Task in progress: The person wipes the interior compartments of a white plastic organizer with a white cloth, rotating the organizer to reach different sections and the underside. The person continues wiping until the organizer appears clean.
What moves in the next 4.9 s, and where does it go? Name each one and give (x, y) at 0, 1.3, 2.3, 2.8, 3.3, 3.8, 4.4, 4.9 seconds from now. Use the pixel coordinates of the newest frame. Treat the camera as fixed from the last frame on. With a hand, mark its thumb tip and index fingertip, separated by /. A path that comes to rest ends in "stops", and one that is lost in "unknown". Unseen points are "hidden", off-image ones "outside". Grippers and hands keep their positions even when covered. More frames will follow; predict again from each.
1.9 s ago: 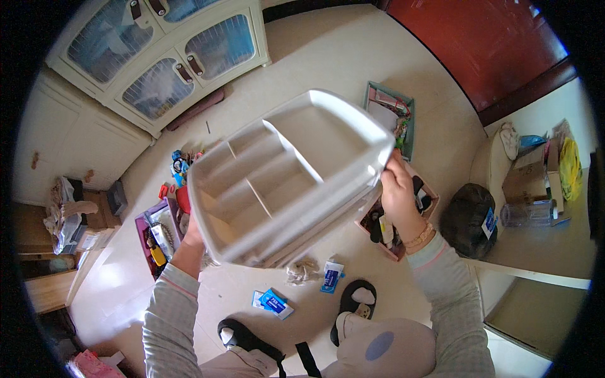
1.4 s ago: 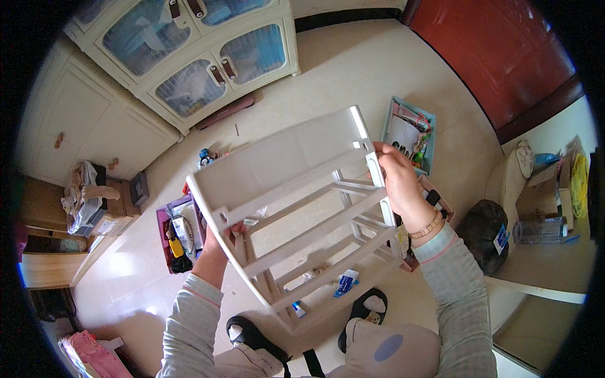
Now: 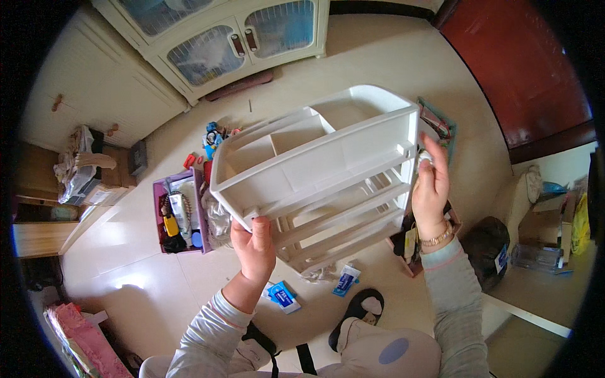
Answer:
white plastic organizer: (320, 184) (318, 168) (319, 161) (319, 160) (318, 161) (316, 159) (312, 167) (306, 165)
small white wiping cloth: (425, 159) (360, 198) (323, 232) (305, 247) (316, 251) (326, 254) (335, 257) (315, 260)
left hand: (254, 212)/(256, 208) (242, 210)/(259, 213) (242, 201)/(262, 212) (241, 197)/(261, 211) (247, 202)/(264, 211) (246, 196)/(265, 209) (238, 191)/(256, 206) (220, 182)/(241, 195)
right hand: (421, 160)/(425, 138) (361, 213)/(360, 197) (311, 253)/(301, 241) (309, 255)/(307, 251) (319, 250)/(317, 245) (309, 255)/(306, 252) (338, 259)/(334, 251) (320, 263)/(319, 257)

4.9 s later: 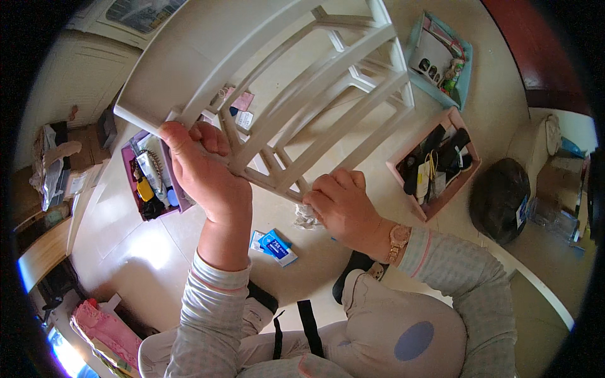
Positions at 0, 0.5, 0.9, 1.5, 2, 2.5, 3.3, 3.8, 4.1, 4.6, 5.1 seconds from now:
white plastic organizer: (274, 80) (276, 82) (271, 84) (275, 84) (275, 83) (274, 81) (285, 78) (274, 72) (278, 75) (283, 74) (302, 70)
small white wiping cloth: (306, 205) (307, 208) (300, 195) (289, 189) (288, 188) (307, 184) (345, 178) hidden hidden hidden (285, 179)
left hand: (156, 129)/(190, 138) (153, 129)/(190, 140) (144, 123)/(179, 132) (144, 125)/(182, 130) (145, 123)/(182, 135) (149, 121)/(182, 130) (164, 126)/(194, 143) (159, 134)/(196, 145) (164, 137)/(199, 147) (164, 140)/(205, 148) (179, 162)/(228, 133)
right hand: (313, 208)/(310, 202) (311, 210)/(309, 205) (310, 196)/(299, 191) (291, 192)/(292, 191) (291, 187)/(288, 182) (299, 204)/(288, 196) (351, 177)/(344, 167) (270, 183)/(247, 166) (272, 190)/(255, 176) (279, 199)/(260, 180) (304, 181)/(291, 166)

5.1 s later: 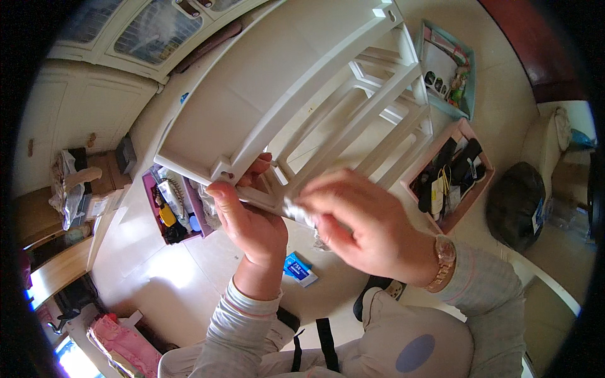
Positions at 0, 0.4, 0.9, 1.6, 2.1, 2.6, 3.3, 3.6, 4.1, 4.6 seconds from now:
white plastic organizer: (307, 104) (313, 97) (335, 114) (320, 113) (320, 113) (323, 121) (336, 125) (332, 109) (340, 89) (349, 162)
small white wiping cloth: (298, 212) (250, 194) (274, 196) (303, 200) (284, 201) (306, 201) (386, 162) (401, 187) hidden hidden
left hand: (199, 198)/(243, 169) (209, 192)/(236, 161) (210, 211)/(239, 166) (220, 212)/(236, 163) (220, 213)/(248, 167) (232, 219)/(251, 170) (232, 216)/(249, 177) (295, 240)/(294, 193) (346, 308)/(354, 311) (224, 223)/(234, 142)
right hand: (316, 212)/(302, 200) (260, 198)/(241, 180) (275, 232)/(256, 206) (320, 208)/(309, 199) (305, 234)/(304, 227) (321, 219)/(316, 211) (407, 157)/(399, 148) (399, 162)/(379, 151) (430, 104)/(404, 98) (477, 123)/(455, 104)

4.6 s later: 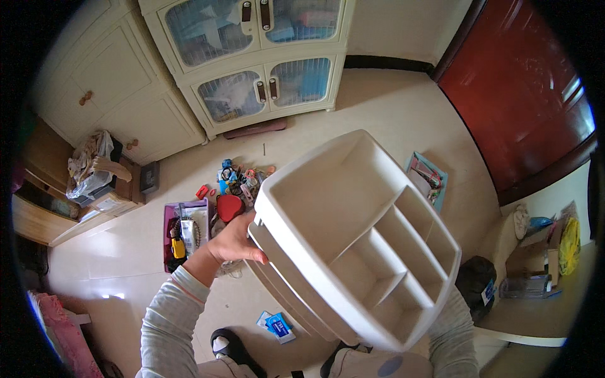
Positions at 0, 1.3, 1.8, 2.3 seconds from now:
white plastic organizer: (350, 244) (343, 229) stops
left hand: (264, 263)/(273, 214) (307, 266)/(296, 249) stops
right hand: (429, 227)/(417, 216) (307, 230)/(303, 223) (306, 225)/(303, 221) (304, 232)/(299, 232)

